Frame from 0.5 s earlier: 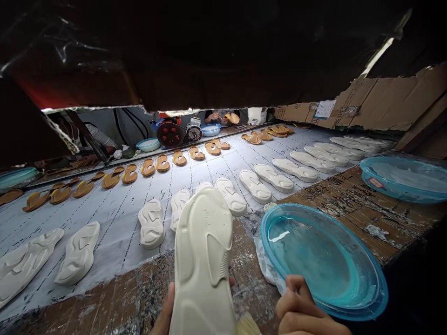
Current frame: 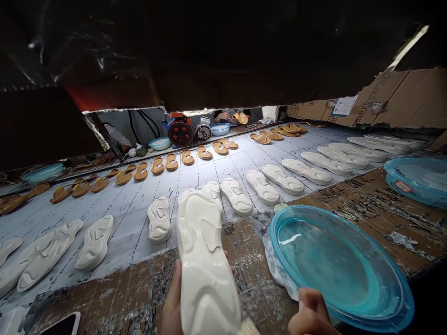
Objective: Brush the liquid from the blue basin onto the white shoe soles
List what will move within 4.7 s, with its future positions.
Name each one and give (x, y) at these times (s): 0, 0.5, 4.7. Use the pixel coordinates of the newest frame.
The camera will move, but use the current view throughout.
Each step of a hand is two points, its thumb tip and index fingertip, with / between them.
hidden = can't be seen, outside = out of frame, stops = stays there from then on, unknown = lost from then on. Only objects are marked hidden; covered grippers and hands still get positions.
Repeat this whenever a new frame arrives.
wooden-handled brush: hidden (333, 320) (342, 263)
white shoe sole: (205, 265) (204, 265) (162, 217)
left hand: (191, 260)/(222, 253) (196, 256)/(221, 250) (159, 215)/(158, 214)

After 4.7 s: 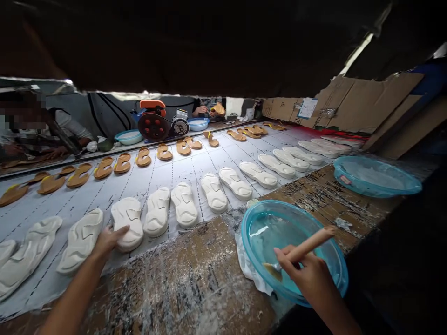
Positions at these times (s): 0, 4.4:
wooden-handled brush: (299, 252) (321, 294)
white shoe sole: (81, 240) (166, 263)
left hand: (123, 221)/(122, 220) (144, 270)/(167, 249)
right hand: (275, 251)/(281, 263) (291, 271)/(283, 268)

